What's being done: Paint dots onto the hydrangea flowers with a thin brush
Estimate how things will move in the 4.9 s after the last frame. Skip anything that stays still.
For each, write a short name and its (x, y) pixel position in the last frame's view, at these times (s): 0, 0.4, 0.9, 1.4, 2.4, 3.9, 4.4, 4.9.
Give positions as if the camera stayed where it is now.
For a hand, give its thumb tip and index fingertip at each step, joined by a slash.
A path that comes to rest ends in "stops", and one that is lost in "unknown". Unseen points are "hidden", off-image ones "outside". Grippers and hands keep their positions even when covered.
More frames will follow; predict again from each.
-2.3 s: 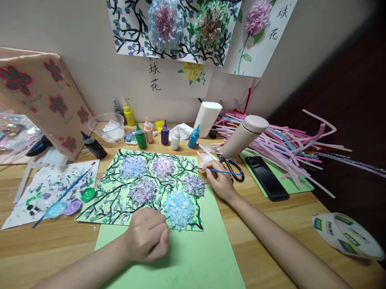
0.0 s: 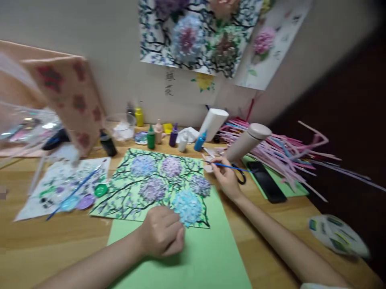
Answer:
thin blue paintbrush: (227, 166) (233, 170) (230, 170) (233, 170) (231, 170) (91, 181) (185, 149) (225, 163)
left hand: (179, 226)/(173, 240) (178, 217)/(176, 234) (177, 218)/(176, 234) (178, 219)/(176, 234) (178, 220)/(176, 235) (191, 238)/(177, 244) (184, 237)/(172, 245) (179, 227)/(175, 242)
right hand: (213, 163)/(211, 162) (220, 169)/(218, 170) (219, 171)/(218, 172) (219, 171)/(217, 171) (218, 171)/(217, 172) (78, 196)/(79, 202) (171, 153)/(168, 159) (214, 163)/(210, 168)

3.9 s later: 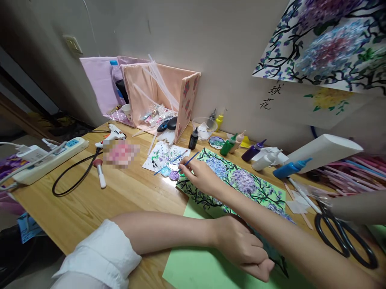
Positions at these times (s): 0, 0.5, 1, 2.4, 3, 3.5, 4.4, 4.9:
thin blue paintbrush: (189, 160) (298, 168) (342, 210) (343, 213) (336, 216) (329, 215) (329, 216) (297, 187)
left hand: (262, 263)/(246, 255) (263, 255)/(246, 253) (258, 242)/(252, 252) (256, 240)/(253, 250) (261, 241)/(252, 250) (261, 241)/(252, 250) (263, 244)/(252, 250) (263, 256)/(247, 253)
right hand: (181, 166)/(179, 171) (274, 166)/(265, 169) (319, 201)/(305, 203) (313, 203)/(302, 205) (311, 204)/(298, 205) (305, 205)/(290, 203) (304, 205)/(291, 204) (274, 185)/(264, 183)

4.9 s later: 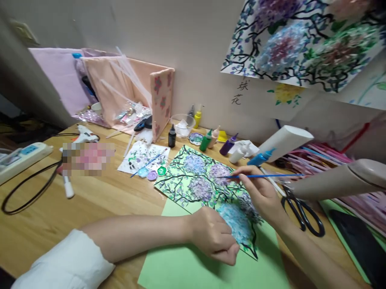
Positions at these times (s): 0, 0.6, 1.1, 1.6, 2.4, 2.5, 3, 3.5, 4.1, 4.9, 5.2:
thin blue paintbrush: (258, 177) (167, 164) (307, 170) (284, 180) (280, 180) (280, 180) (280, 180) (282, 180) (254, 191) (175, 164) (296, 184)
left hand: (233, 245)/(219, 245) (237, 256)/(219, 251) (232, 245)/(216, 244) (231, 230)/(222, 239) (232, 230)/(222, 238) (231, 230)/(222, 238) (233, 231)/(222, 239) (232, 231)/(222, 239) (233, 242)/(219, 241) (236, 257)/(218, 251) (232, 245)/(218, 247)
right hand: (240, 177)/(233, 176) (155, 172)/(152, 174) (275, 163)/(268, 165) (266, 180)/(261, 187) (262, 180)/(258, 187) (263, 180)/(258, 188) (262, 180)/(259, 188) (264, 179)/(259, 186) (234, 184)/(228, 188) (165, 167)/(161, 172) (274, 176)/(267, 174)

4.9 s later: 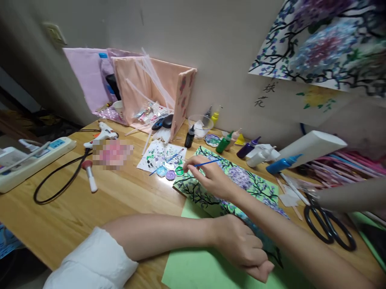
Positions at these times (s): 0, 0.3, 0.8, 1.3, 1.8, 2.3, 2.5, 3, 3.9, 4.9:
thin blue paintbrush: (203, 164) (336, 193) (340, 211) (338, 212) (338, 212) (338, 211) (338, 211) (338, 211) (346, 215) (203, 170)
left hand: (265, 264)/(245, 256) (265, 252)/(248, 252) (258, 236)/(254, 248) (259, 235)/(254, 247) (260, 236)/(253, 247) (261, 236)/(255, 248) (260, 236)/(256, 248) (258, 236)/(254, 248) (267, 243)/(257, 252) (152, 152)/(149, 156)
right hand: (192, 166)/(188, 172) (309, 182)/(299, 180) (322, 201)/(310, 206) (320, 202)/(309, 207) (321, 202)/(308, 207) (322, 202)/(309, 207) (323, 203)/(308, 208) (321, 202)/(308, 207) (323, 204)/(310, 208) (187, 166)/(186, 174)

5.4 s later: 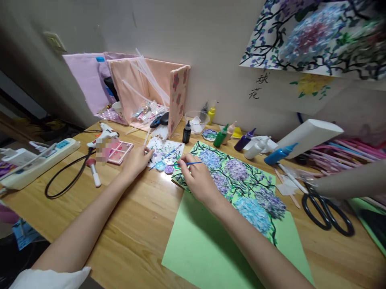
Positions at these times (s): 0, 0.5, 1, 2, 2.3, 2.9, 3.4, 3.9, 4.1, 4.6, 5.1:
thin blue paintbrush: (191, 164) (193, 157) (303, 128) (190, 164) (276, 167) (374, 252) (354, 247) (352, 246) (355, 247) (354, 246) (361, 252)
left hand: (154, 150)/(150, 154) (154, 148)/(148, 151) (149, 148)/(150, 151) (151, 147)/(151, 151) (172, 164)/(176, 166) (252, 253)/(256, 243) (250, 244)/(255, 238) (251, 244)/(255, 238) (251, 244)/(256, 238) (252, 244)/(256, 239) (246, 243)/(255, 242)
right hand: (180, 161)/(178, 165) (187, 155)/(185, 160) (286, 125)/(273, 124) (181, 165)/(178, 168) (258, 165)/(244, 163) (341, 233)/(331, 237) (321, 227)/(312, 228) (317, 225)/(309, 226) (318, 225)/(310, 227) (320, 225)/(310, 226) (327, 232)/(315, 232)

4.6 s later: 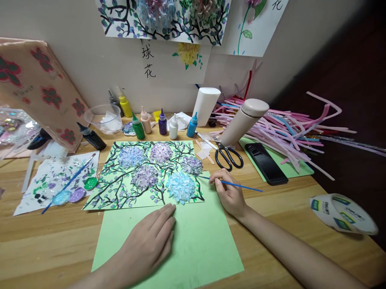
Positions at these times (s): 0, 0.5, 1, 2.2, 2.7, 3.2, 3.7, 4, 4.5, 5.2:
thin blue paintbrush: (232, 184) (234, 187) (102, 176) (237, 181) (234, 183) (232, 184) (233, 183) (234, 187) (233, 187) (86, 187)
left hand: (170, 232)/(177, 222) (167, 234)/(177, 225) (173, 241)/(173, 229) (164, 232)/(175, 222) (165, 230)/(176, 221) (168, 230)/(177, 220) (166, 231)/(177, 222) (166, 231)/(176, 221) (166, 231)/(177, 222) (173, 241)/(173, 228)
right hand: (215, 179)/(211, 183) (219, 183)/(214, 187) (87, 187)/(83, 194) (223, 178)/(219, 182) (218, 181)/(215, 184) (217, 183)/(215, 185) (218, 182)/(215, 185) (217, 184)/(215, 187) (217, 185)/(213, 188) (68, 199)/(66, 207)

